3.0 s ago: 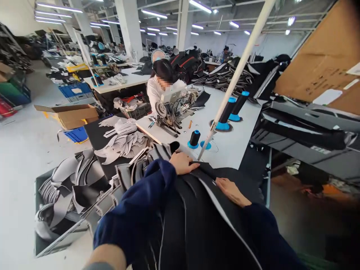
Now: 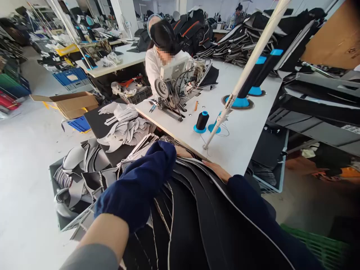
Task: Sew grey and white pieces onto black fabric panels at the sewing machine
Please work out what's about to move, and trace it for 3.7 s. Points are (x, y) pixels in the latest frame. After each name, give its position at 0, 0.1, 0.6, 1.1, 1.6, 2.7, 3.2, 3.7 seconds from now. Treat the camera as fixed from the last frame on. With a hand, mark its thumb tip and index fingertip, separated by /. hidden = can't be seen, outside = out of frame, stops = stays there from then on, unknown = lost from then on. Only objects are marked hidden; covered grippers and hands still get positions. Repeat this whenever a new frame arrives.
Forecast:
stack of black and grey fabric panels: (205, 218) (209, 212) (197, 204) (150, 250) (139, 247) outside outside outside
left hand: (194, 156)/(190, 155) (196, 148)/(191, 149) (140, 245)/(149, 213) outside/(102, 264) outside/(97, 258) outside outside outside

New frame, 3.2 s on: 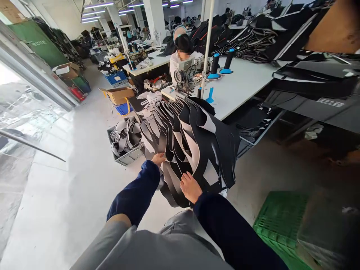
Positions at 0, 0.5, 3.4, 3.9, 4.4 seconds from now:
stack of black and grey fabric panels: (198, 146) (195, 138) (186, 134) (185, 132) (188, 130)

